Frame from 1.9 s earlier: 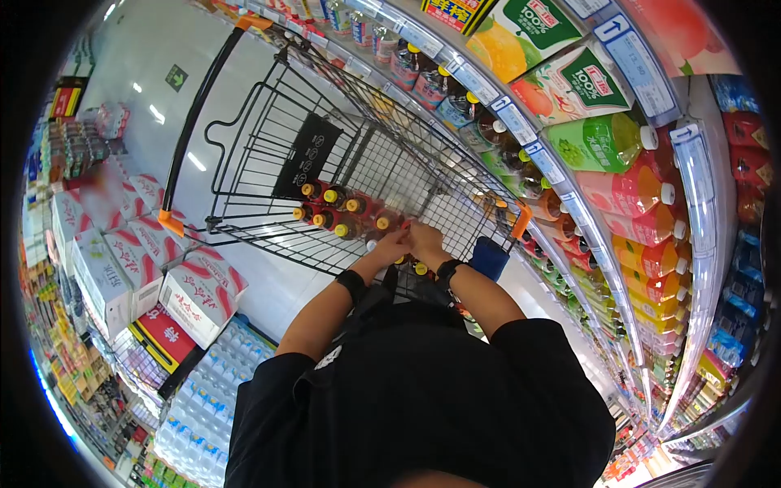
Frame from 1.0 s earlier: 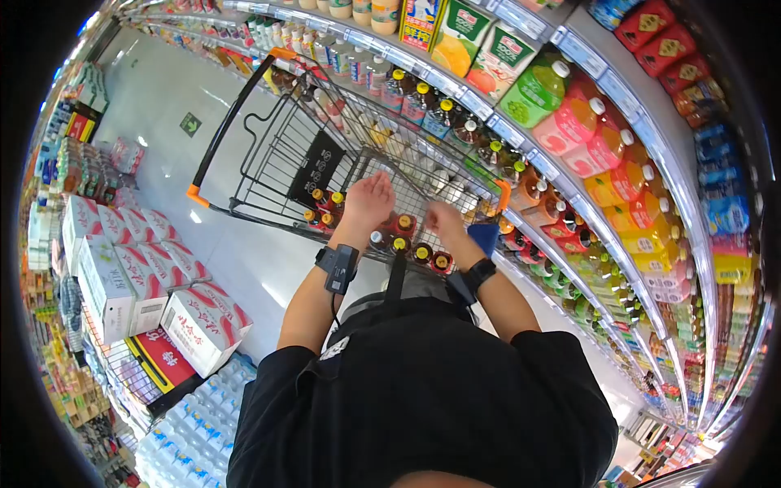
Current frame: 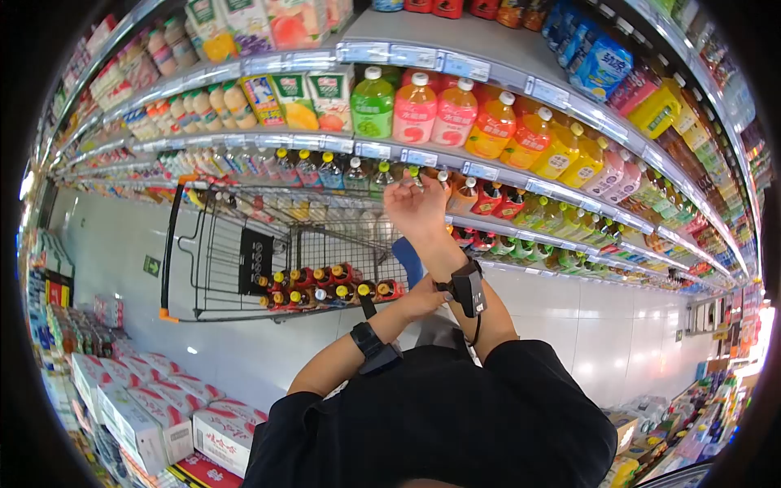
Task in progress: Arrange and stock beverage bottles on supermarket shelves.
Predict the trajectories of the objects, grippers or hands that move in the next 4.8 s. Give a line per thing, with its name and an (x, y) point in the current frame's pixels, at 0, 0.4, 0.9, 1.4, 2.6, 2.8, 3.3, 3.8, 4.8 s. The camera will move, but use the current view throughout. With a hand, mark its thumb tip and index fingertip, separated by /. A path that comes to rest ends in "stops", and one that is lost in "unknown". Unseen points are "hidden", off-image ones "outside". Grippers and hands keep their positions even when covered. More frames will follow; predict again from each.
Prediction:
red plum drink bottle with gold cap: (448, 6) (448, 6) (448, 6) (448, 6) outside outside outside (493, 80) (385, 293)
left hand: (451, 296)/(464, 271) (514, 277)/(520, 248) (506, 191)/(502, 171) (461, 27)/(454, 22) (446, 14)/(419, 3) (453, 14)/outside (466, 26)/outside (504, 125)/(485, 80) (374, 320)/(368, 296)
right hand: (419, 177)/(409, 176) (517, 135)/(514, 160) (550, 101)/(544, 118) (532, 53)/(532, 65) outside outside (476, 18)/outside (512, 86)/(495, 41) (401, 246)/(400, 251)

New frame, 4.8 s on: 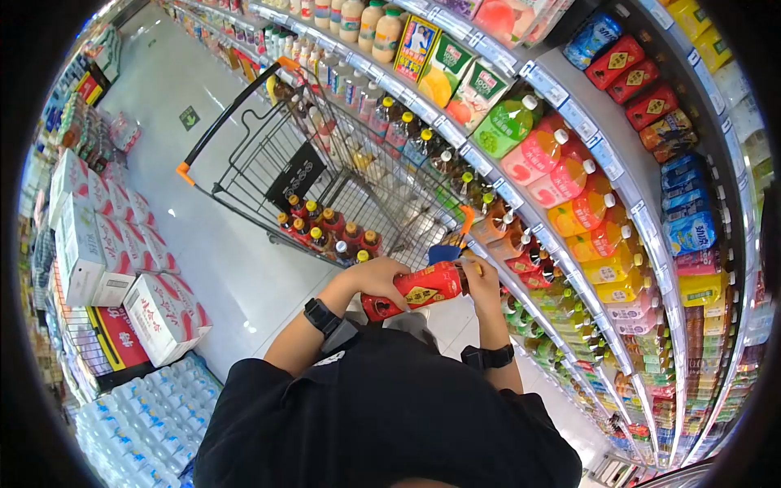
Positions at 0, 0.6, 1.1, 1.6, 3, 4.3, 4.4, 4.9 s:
red plum drink bottle with gold cap: (417, 289) (423, 290) (425, 238) (394, 238) hidden hidden hidden hidden
left hand: (404, 310)/(406, 284) (408, 312)/(411, 283) (414, 258)/(413, 230) (393, 251)/(399, 247) (388, 251)/(390, 249) (619, 105)/(628, 95) (617, 105)/(625, 94) (616, 101)/(616, 84)
right hand: (465, 261)/(459, 264) (454, 267)/(452, 267) (431, 231)/(438, 217) (394, 237)/(400, 234) (389, 250)/(393, 245) (657, 140)/(662, 131) (663, 124)/(669, 116) (676, 80)/(687, 76)

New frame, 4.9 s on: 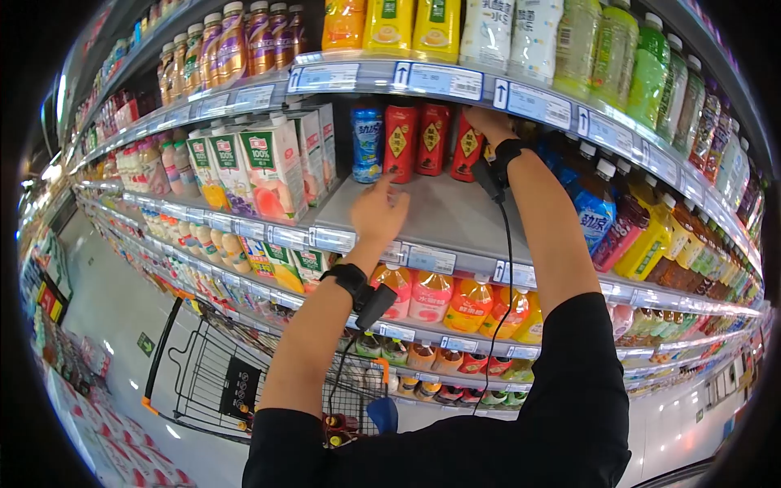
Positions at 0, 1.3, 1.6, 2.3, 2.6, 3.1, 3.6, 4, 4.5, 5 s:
red plum drink bottle with gold cap: (467, 146) (403, 169) (400, 161) (387, 154) (385, 155) (386, 156) (386, 164) stops
red plum drink bottle with gold cap: (432, 138) (432, 138) (432, 138) (431, 141) (433, 140) (435, 160) stops
left hand: (402, 195)/(394, 176) (419, 198)/(381, 170) (417, 197)/(381, 171) (401, 189)/(369, 164) (399, 188)/(367, 162) (402, 189)/(369, 161) (455, 484)/(472, 483) unknown
right hand: (464, 95)/(473, 78) (392, 105)/(409, 101) (416, 97)/(416, 94) (423, 117)/(442, 114) (422, 121)/(442, 117) (426, 146)/(438, 136) (418, 149)/(440, 132) (421, 152)/(443, 137) (422, 151)/(442, 136) (418, 152)/(447, 132)

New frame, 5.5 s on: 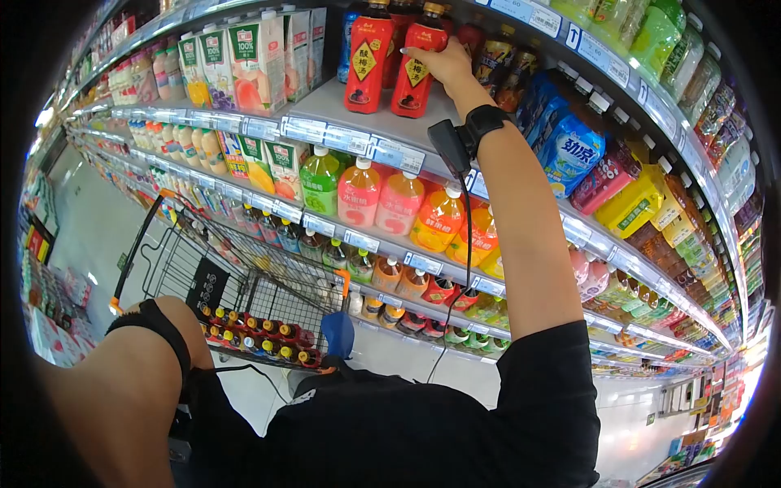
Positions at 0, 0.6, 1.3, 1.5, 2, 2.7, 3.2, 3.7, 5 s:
red plum drink bottle with gold cap: (469, 38) (469, 38) hidden hidden hidden (458, 52) (459, 56) (459, 70) (347, 224)
right hand: (404, 53)/(437, 44) (405, 53)/(435, 44) (393, 53)/(431, 43) (431, 37)/(439, 37) (459, 30)/(465, 19) (463, 19)/(473, 11) (459, 25)/(470, 17) (468, 47)/(478, 38) (181, 380)/(113, 336)

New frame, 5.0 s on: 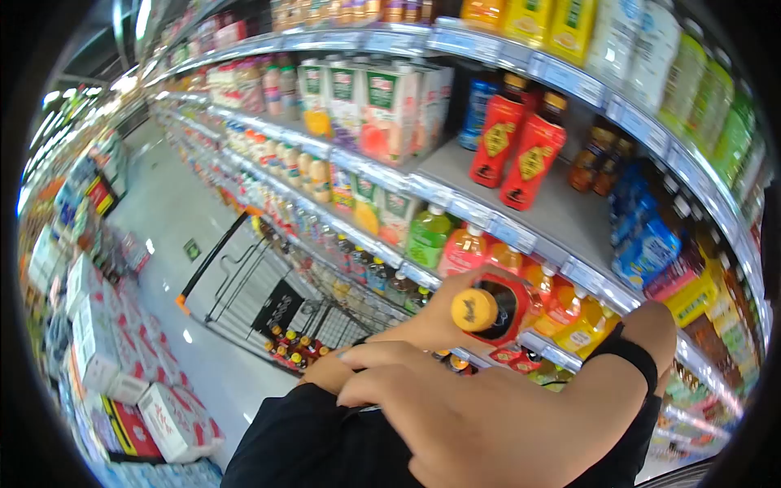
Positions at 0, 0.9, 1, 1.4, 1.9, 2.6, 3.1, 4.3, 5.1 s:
red plum drink bottle with gold cap: (493, 307) (355, 359) (374, 357) (383, 406) (352, 390) (281, 307) (284, 311) (284, 314) (291, 326)
left hand: (504, 349)/(516, 285) (393, 367)/(391, 335) (392, 372)/(386, 345) (399, 410)/(392, 383) (370, 404)/(360, 380) (291, 320)/(288, 305) (287, 322)/(292, 312) (284, 321)/(282, 320) (329, 354)/(327, 352)
right hand: (409, 437)/(362, 412) (290, 357)/(273, 331) (325, 338)/(315, 322) (389, 373)/(395, 358) (349, 378)/(360, 371) (285, 309)/(286, 296) (291, 313)/(294, 305) (293, 312)/(299, 307) unknown

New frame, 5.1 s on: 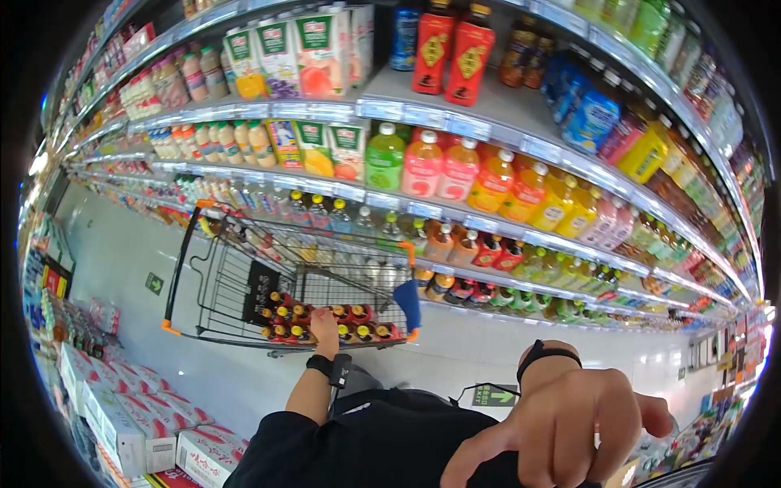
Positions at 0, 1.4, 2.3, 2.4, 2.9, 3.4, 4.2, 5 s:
left hand: (328, 309)/(325, 309) (320, 254)/(321, 249) (388, 160)/(392, 143) (395, 159)/(399, 143) (401, 169)/(404, 154) (388, 153)/(405, 157) (458, 273)/(483, 315) (488, 111)/(484, 103)
right hand: (684, 426)/(608, 474) (699, 331)/(585, 412) (489, 144)/(501, 114) (493, 142)/(505, 114) (505, 142)/(519, 121) (495, 136)/(505, 121) (452, 77)/(489, 55) (451, 77)/(483, 59)

